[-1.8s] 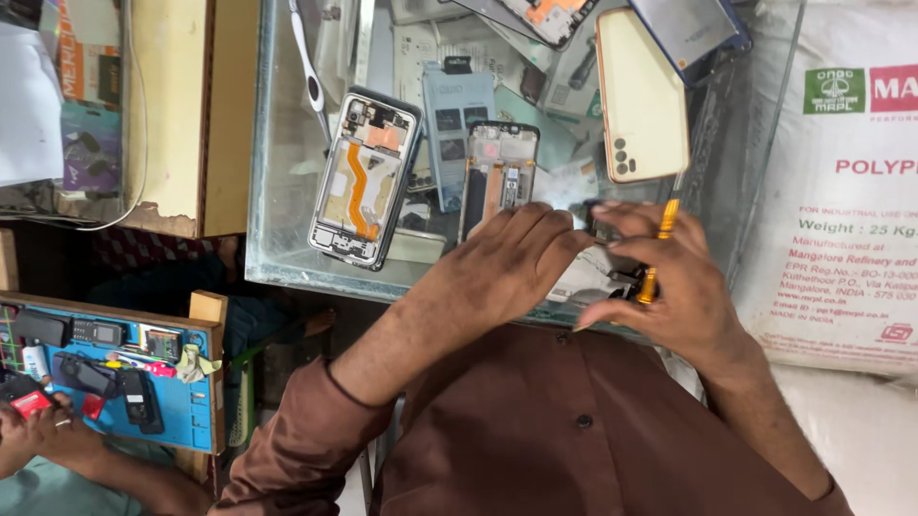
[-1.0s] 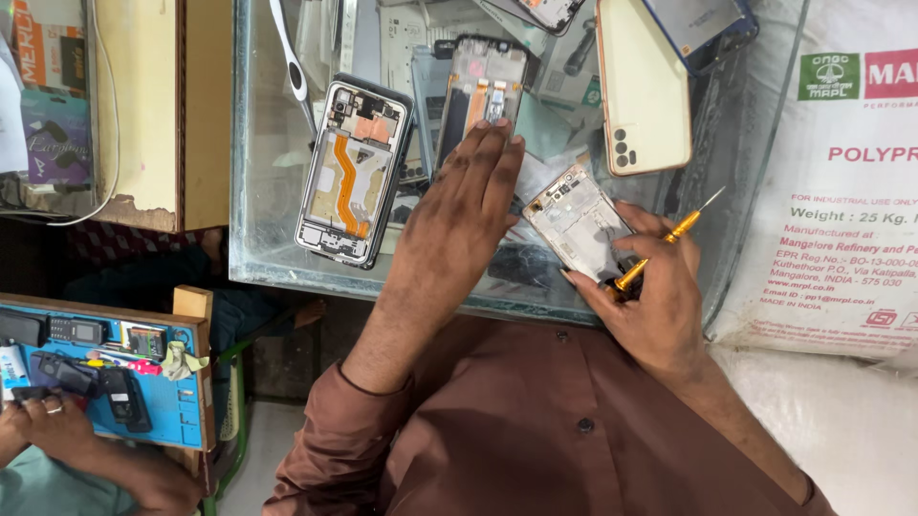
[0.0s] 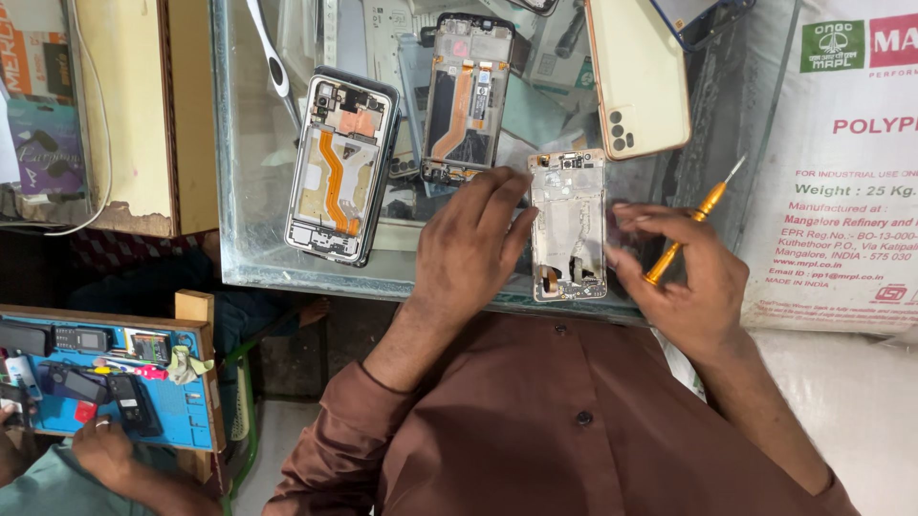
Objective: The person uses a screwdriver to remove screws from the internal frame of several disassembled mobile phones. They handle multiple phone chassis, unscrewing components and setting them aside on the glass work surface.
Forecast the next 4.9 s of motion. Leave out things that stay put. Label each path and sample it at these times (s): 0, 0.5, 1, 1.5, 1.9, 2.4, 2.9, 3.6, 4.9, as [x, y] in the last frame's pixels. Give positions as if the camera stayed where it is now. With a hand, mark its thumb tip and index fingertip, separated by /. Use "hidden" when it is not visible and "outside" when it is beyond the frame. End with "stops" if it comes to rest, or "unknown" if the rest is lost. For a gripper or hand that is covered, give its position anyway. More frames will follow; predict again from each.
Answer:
orange precision screwdriver: [694, 222] [663, 196] [621, 208] [637, 209] [631, 202] [626, 206] [679, 216] [611, 233] [600, 231]
left hand: [533, 213]/[521, 177] [551, 198]/[547, 171] [552, 191]/[547, 171] [550, 194]/[557, 168] [559, 196]/[556, 177] [555, 190]/[558, 169] [538, 201]/[530, 179] [541, 222]/[530, 183] [542, 219]/[535, 172]
right hand: [610, 248]/[643, 218] [609, 206]/[617, 195] [577, 227]/[580, 211] [589, 228]/[597, 219] [583, 228]/[589, 214] [588, 235]/[591, 220] [721, 235]/[662, 190] [590, 221]/[596, 208] [574, 218]/[582, 208]

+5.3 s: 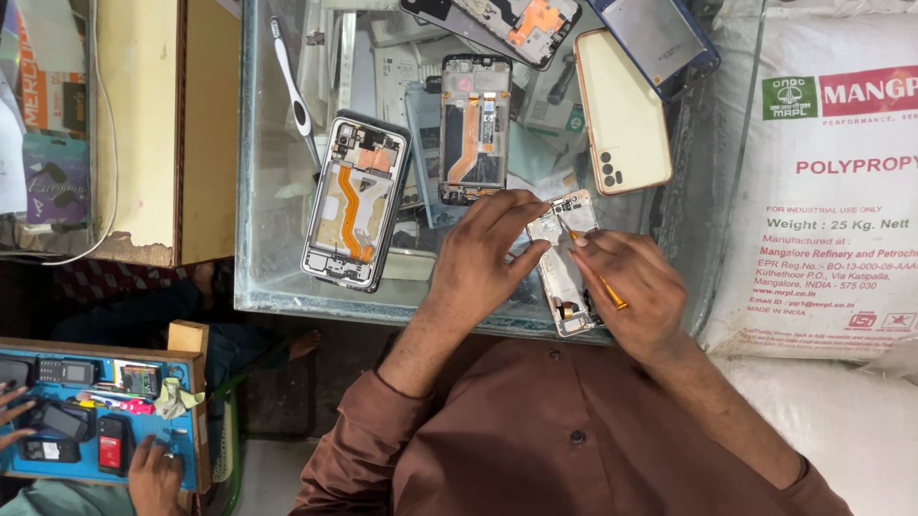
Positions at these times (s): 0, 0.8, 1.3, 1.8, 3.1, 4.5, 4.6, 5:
orange precision screwdriver: [592, 262] [598, 264] [598, 265] [600, 266] [601, 270] [590, 280] stops
left hand: [546, 247]/[543, 205] [546, 247]/[549, 198] [547, 242]/[552, 196] [555, 235]/[565, 187] stops

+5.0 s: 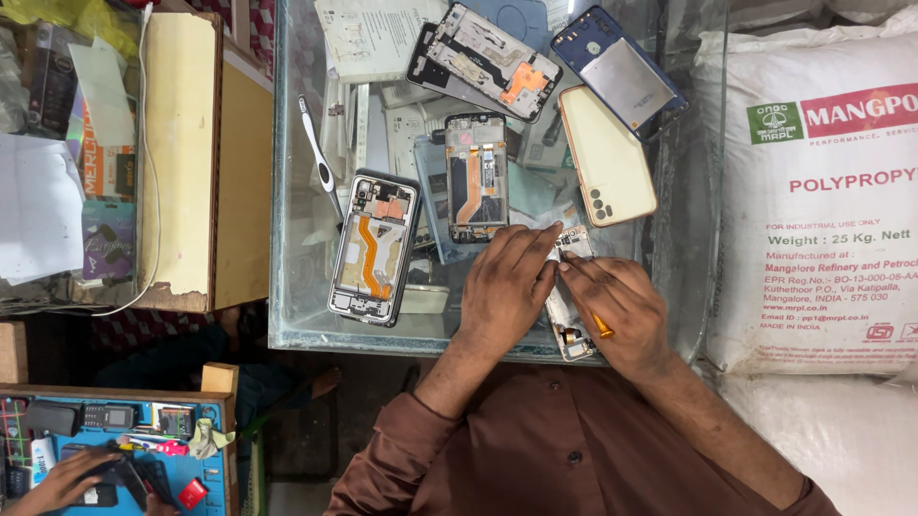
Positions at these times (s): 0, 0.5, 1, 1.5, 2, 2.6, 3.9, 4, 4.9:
orange precision screwdriver: [588, 310] [611, 301] [616, 278] [580, 286] [614, 271] [598, 284] [584, 283] stops
white phone chassis: [575, 292] [570, 301] [569, 309] [578, 312] [581, 310] [580, 307] [575, 305] stops
left hand: [553, 267]/[556, 225] [551, 274]/[546, 224] [546, 276]/[543, 238] [548, 277]/[547, 239] [551, 277]/[549, 244] [557, 271]/[554, 244] [554, 271]/[560, 234] stops
right hand: [566, 284]/[564, 265] [592, 277]/[591, 262] [595, 273]/[587, 249] [598, 300]/[584, 254] [626, 266]/[606, 244] [591, 291]/[591, 268] [583, 293]/[582, 272] stops

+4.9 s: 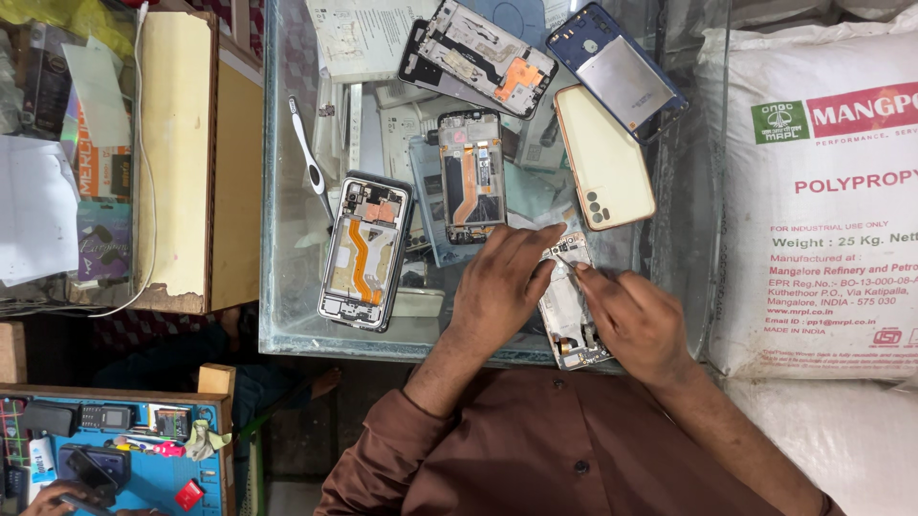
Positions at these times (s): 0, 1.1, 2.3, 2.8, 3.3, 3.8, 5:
orange precision screwdriver: [581, 278] [608, 277] [603, 279] [603, 280] [599, 280] [601, 280] [593, 280]
left hand: [552, 268]/[559, 226] [557, 254]/[555, 238] [556, 258]/[560, 239] [554, 264]/[558, 247] stops
right hand: [581, 286]/[580, 267] [596, 276]/[604, 263] [591, 277]/[598, 263] [589, 278]/[601, 272] [586, 282]/[597, 271] stops

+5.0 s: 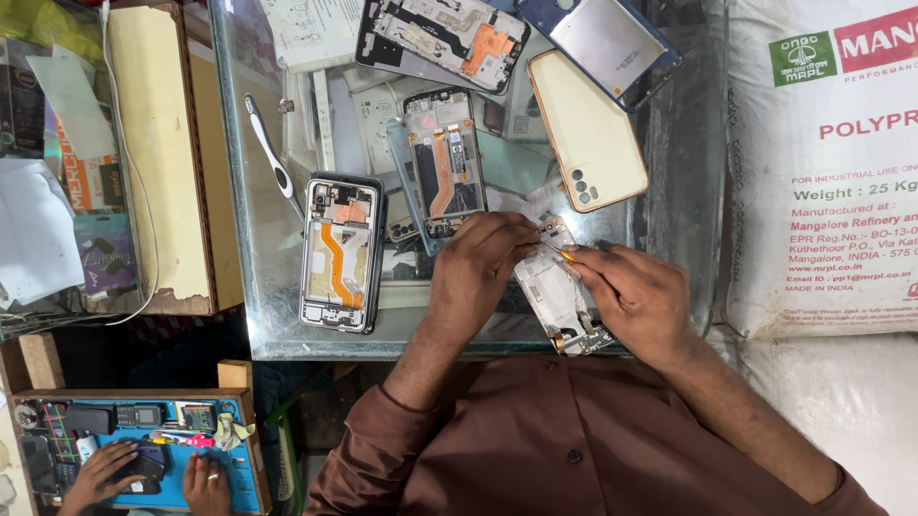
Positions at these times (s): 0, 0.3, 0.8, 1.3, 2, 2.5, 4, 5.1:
orange precision screwdriver: [578, 264] [575, 262] [563, 260] hidden hidden hidden [552, 265] [557, 275]
white phone chassis: [559, 287] [558, 288] [556, 291] [547, 296] [542, 299] [544, 299] [535, 305] [535, 293]
left hand: [528, 251]/[531, 236] [531, 252]/[531, 237] [506, 292]/[527, 241] [509, 286]/[520, 241] [510, 288]/[519, 242] [509, 288]/[520, 240] [503, 292]/[518, 238] [504, 303]/[504, 282]
right hand: [573, 267]/[574, 253] [574, 264]/[572, 250] [563, 275]/[563, 262] [550, 271]/[547, 253] [549, 274]/[542, 260] [551, 275]/[540, 259] [549, 272]/[546, 253] [560, 278]/[558, 268]

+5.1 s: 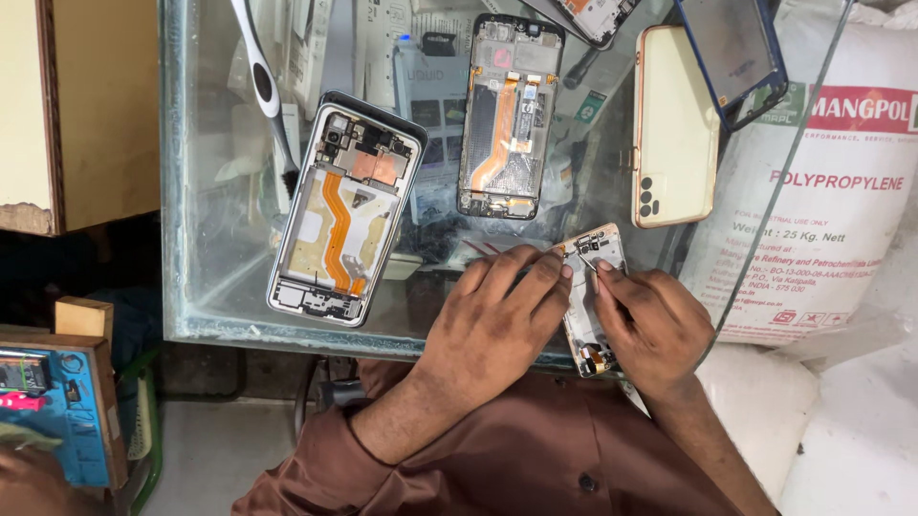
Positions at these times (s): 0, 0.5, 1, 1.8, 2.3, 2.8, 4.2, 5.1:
orange precision screwdriver: [600, 274] [598, 274] [598, 271] [636, 278] [637, 255] [625, 251] stops
left hand: [551, 303]/[557, 279] [571, 299]/[563, 273] [572, 301]/[559, 277] [566, 303]/[565, 267] [561, 294]/[575, 260] stops
right hand: [597, 277]/[607, 268] [594, 274]/[608, 271] [596, 274]/[608, 267] [630, 277]/[642, 262] [631, 263]/[646, 244] [616, 259]/[632, 246] stops

